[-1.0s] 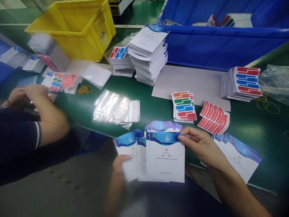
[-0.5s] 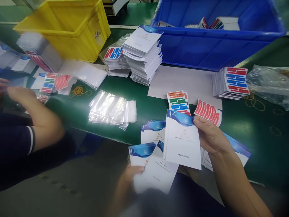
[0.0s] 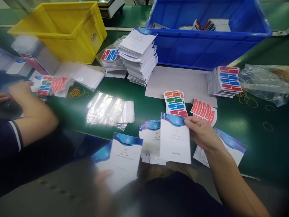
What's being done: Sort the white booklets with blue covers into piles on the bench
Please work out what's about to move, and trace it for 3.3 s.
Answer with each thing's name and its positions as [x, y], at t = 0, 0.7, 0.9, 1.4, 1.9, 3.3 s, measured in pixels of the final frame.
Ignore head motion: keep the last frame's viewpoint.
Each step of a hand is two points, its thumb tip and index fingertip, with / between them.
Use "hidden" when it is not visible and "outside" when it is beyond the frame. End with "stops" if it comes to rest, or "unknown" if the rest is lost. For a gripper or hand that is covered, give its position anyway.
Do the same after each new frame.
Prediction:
bunch of white and blue booklets: [105, 163] [128, 162] [129, 161] [125, 157] [130, 157] [126, 155]
white booklet with blue band: [125, 160] [147, 160] [147, 160] [167, 153] [165, 156] [153, 152]
left hand: [123, 156]/[134, 161] [132, 160]/[138, 150] [134, 160]/[140, 153] [114, 153]/[131, 146] [126, 153]/[130, 151] [118, 148]/[130, 145]
right hand: [185, 119]/[183, 123] [149, 144]/[148, 147] [149, 144]/[150, 147] [166, 132]/[165, 133] [170, 135]/[165, 132] [161, 131]/[164, 135]

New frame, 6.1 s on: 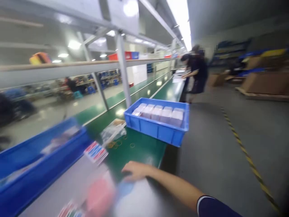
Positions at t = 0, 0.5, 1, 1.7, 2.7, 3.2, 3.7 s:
fanned pile of white and blue booklets: [135, 198] outside hidden hidden hidden hidden hidden
right hand: [123, 183]/[124, 178] [122, 215]/[126, 200] outside outside outside outside outside

